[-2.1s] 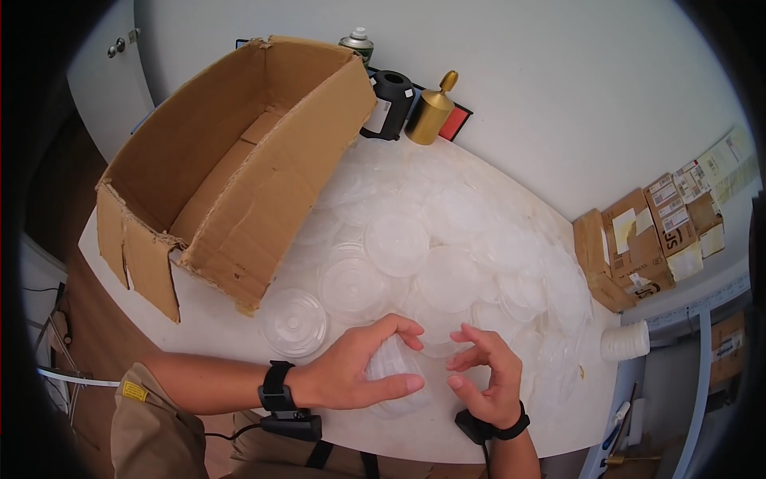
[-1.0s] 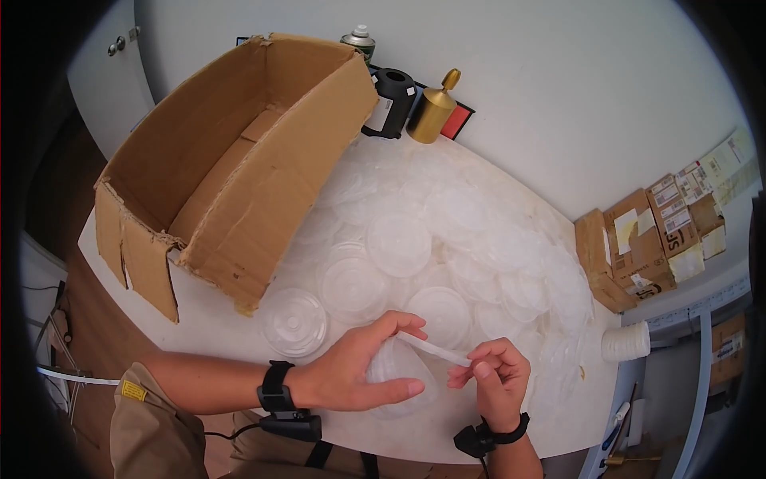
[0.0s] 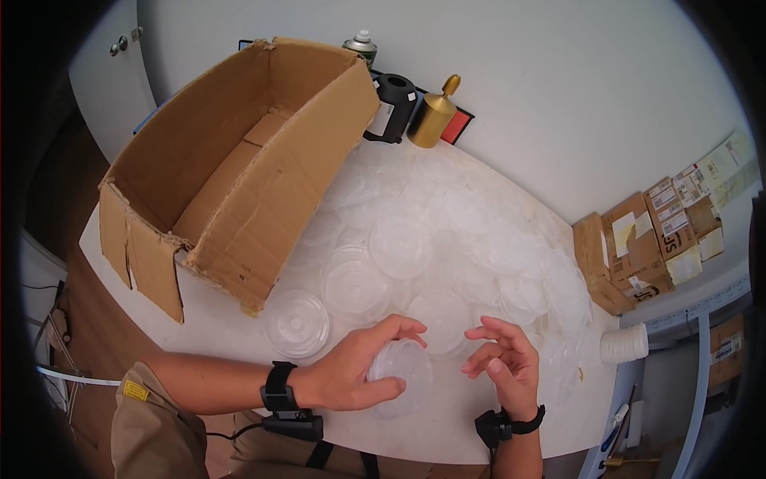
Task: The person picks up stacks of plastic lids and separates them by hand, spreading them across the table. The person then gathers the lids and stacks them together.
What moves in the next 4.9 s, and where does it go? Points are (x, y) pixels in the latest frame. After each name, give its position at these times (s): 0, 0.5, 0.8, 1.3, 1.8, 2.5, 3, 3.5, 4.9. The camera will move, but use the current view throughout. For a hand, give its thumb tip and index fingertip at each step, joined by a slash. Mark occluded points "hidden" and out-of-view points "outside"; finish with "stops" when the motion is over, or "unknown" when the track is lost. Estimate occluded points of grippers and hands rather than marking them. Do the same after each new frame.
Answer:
stack of clear plastic lids: (401, 377) (402, 376) (395, 376) (393, 377) (392, 378) (401, 381) (401, 370) (425, 368) (433, 370)
clear plastic lid: (454, 311) (433, 257) stops
clear plastic lid: hidden hidden (434, 371) (464, 386) (445, 351) (419, 303) stops
left hand: (399, 385)/(422, 330) (399, 387)/(426, 331) (404, 384)/(425, 329) (399, 384)/(423, 333) (396, 386)/(422, 335) (417, 416)/(436, 333) (423, 402)/(428, 330) (415, 390)/(428, 337) (406, 358)/(425, 324)
right hand: (490, 360)/(488, 318) (432, 379)/(436, 352) (458, 367)/(466, 347) (494, 372)/(492, 356) (446, 380)/(440, 351) (420, 390)/(422, 359) (401, 416)/(419, 377) (427, 395)/(443, 380) (416, 413)/(445, 347)

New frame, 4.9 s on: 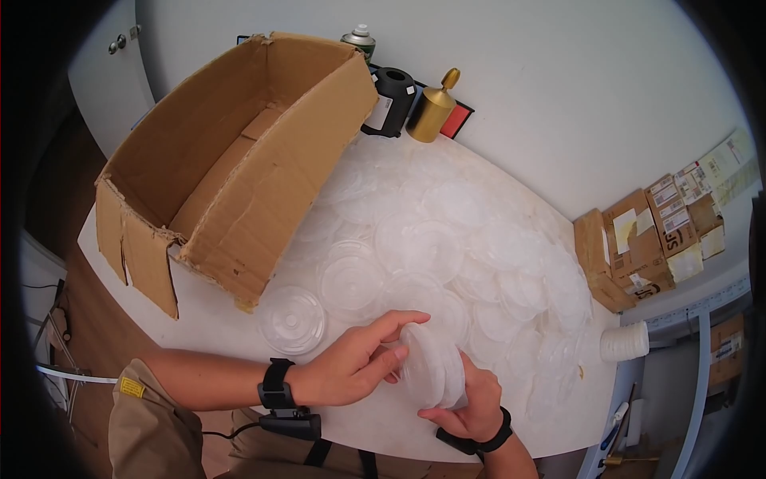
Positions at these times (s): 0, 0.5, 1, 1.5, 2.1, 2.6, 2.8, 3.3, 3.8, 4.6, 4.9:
stack of clear plastic lids: (431, 366) (405, 367) (411, 370) (405, 365) (407, 360) stops
clear plastic lid: hidden hidden hidden (434, 375) (581, 274) hidden hidden hidden hidden hidden hidden
clear plastic lid: hidden hidden hidden hidden hidden hidden hidden (428, 363) (490, 320) hidden hidden
left hand: (403, 355)/(423, 320) (415, 421)/(420, 305) (417, 418)/(430, 331) (410, 413)/(430, 330) (409, 406)/(428, 322) (410, 406)/(427, 322) (415, 403)/(426, 321) stops
right hand: (413, 410)/(443, 343) (412, 406)/(419, 356) (418, 412)/(426, 404) (435, 404)/(439, 398) (560, 326)/(566, 302) (547, 331)/(551, 311) (437, 399)/(447, 385) (433, 400)/(440, 394) (510, 350)/(510, 336) (439, 392)/(450, 376) (420, 402)/(427, 397)

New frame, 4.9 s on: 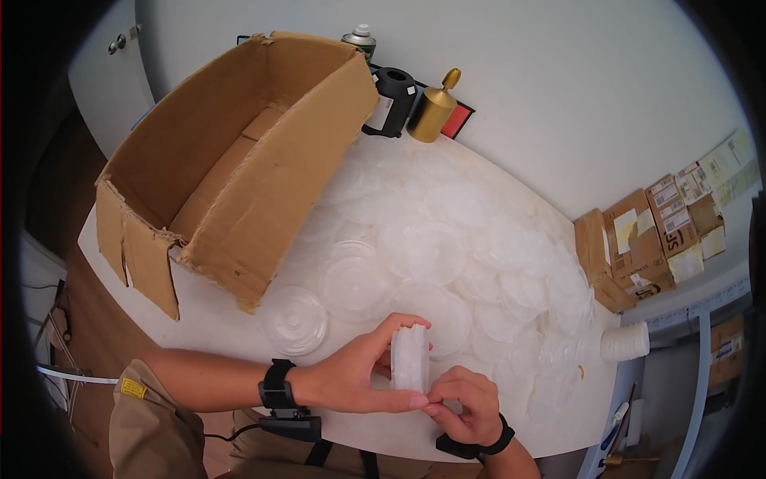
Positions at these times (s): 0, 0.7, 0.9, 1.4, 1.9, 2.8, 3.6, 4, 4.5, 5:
stack of clear plastic lids: (410, 362) (406, 361) (404, 360) (393, 359) (391, 357) (393, 360) (395, 364) (397, 365) (403, 378) (403, 375)
clear plastic lid: hidden hidden hidden (414, 368) (417, 370) (427, 368) (459, 331) (463, 319) (441, 335) (453, 336)
left hand: (418, 405)/(429, 327) (417, 403)/(429, 326) (414, 396)/(428, 325) (399, 391)/(423, 320) (404, 382)/(431, 329) (409, 388)/(429, 329) (410, 392)/(428, 333) (409, 395)/(429, 335) (410, 412)/(439, 347) (408, 412)/(433, 343)
right hand: (421, 402)/(428, 398) (428, 404)/(432, 399) (423, 404)/(427, 401) (410, 411)/(417, 405) (409, 412)/(416, 405) (423, 408)/(429, 400) (483, 359)/(480, 353) (484, 347)/(484, 347) (441, 374)/(447, 352) (464, 346)/(466, 317)

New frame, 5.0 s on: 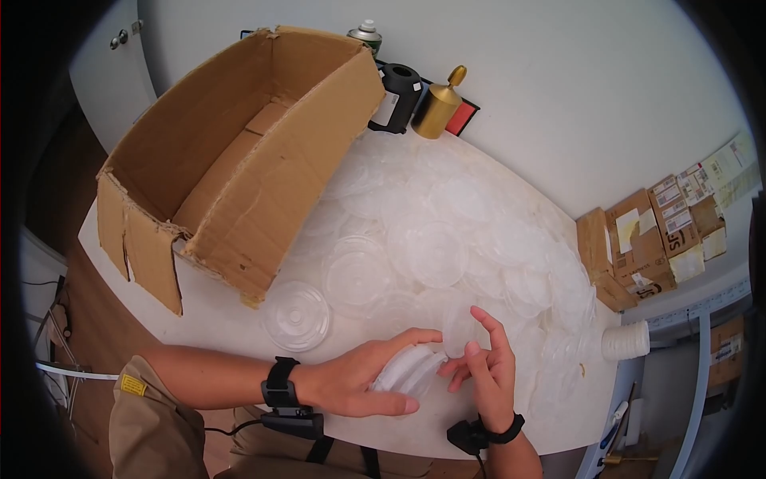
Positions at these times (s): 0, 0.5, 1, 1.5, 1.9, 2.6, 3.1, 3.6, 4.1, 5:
stack of clear plastic lids: (409, 371) (409, 372) (409, 371) (408, 373) (404, 367) (405, 364) (406, 369) (419, 360) (423, 363) (424, 368)
clear plastic lid: (461, 332) (480, 308) (590, 280) stops
clear plastic lid: hidden hidden hidden (430, 377) (511, 331) hidden hidden hidden hidden hidden
left hand: (414, 408)/(439, 339) (417, 410)/(442, 348) (425, 412)/(439, 351) (427, 413)/(439, 351) (420, 408)/(438, 352) (422, 412)/(436, 347) (424, 423)/(433, 333) (419, 411)/(438, 319) (422, 410)/(441, 326) (422, 416)/(443, 324)
right hand: (469, 342)/(471, 313) (510, 341)/(501, 321) (591, 312)/(592, 291) (438, 383)/(446, 348) (540, 327)/(548, 320) (499, 359)/(507, 339) (405, 411)/(415, 402) (421, 405)/(429, 400) (429, 409)/(435, 404) (427, 408)/(437, 403)

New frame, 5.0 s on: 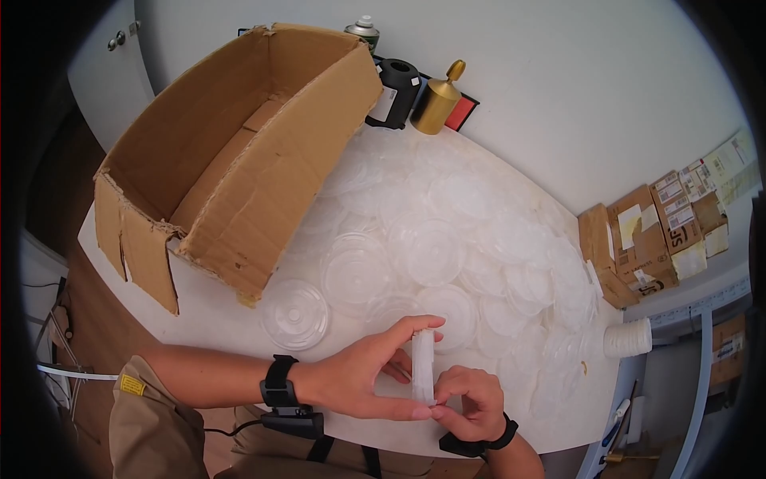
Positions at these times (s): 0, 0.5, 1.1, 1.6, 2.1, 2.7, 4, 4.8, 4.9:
stack of clear plastic lids: (423, 366) (419, 366) (419, 367) (419, 368) (419, 370) (418, 372) (413, 374) stops
right hand: (426, 407)/(436, 402) (421, 408)/(433, 405) (421, 410)/(432, 407) (425, 410)/(434, 406) (425, 409)/(433, 405) (423, 411)/(431, 407) (413, 414)/(418, 411) stops

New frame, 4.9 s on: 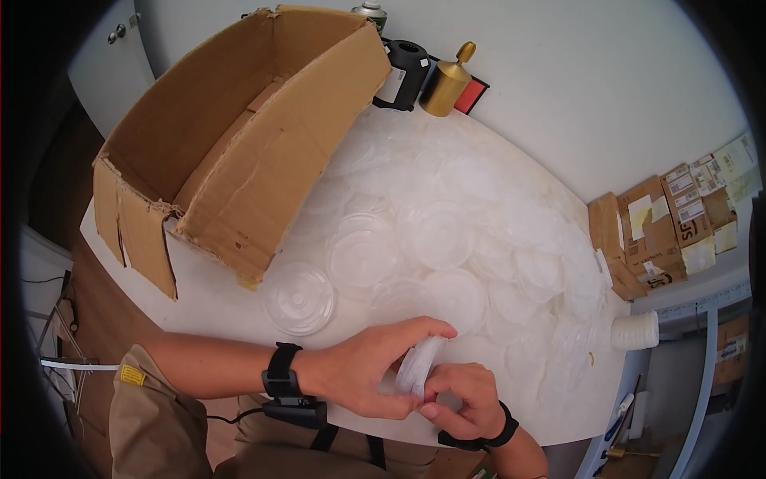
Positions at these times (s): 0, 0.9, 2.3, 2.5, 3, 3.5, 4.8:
stack of clear plastic lids: (419, 365) (423, 349) (417, 350) (417, 350) (412, 350) (420, 349) (419, 348)
clear plastic lid: hidden hidden hidden hidden (454, 344) (486, 312) hidden
left hand: (409, 400)/(452, 334) (435, 383)/(451, 322) (433, 378)/(441, 317) (430, 381)/(443, 317) (431, 377)/(443, 314) (438, 370)/(440, 311) (438, 377)/(441, 316)
right hand: (418, 401)/(426, 396) (492, 363)/(493, 365) (432, 405)/(449, 384) (425, 396)/(438, 390) (476, 361)/(478, 357) (520, 334)/(517, 328) (429, 391)/(440, 387)

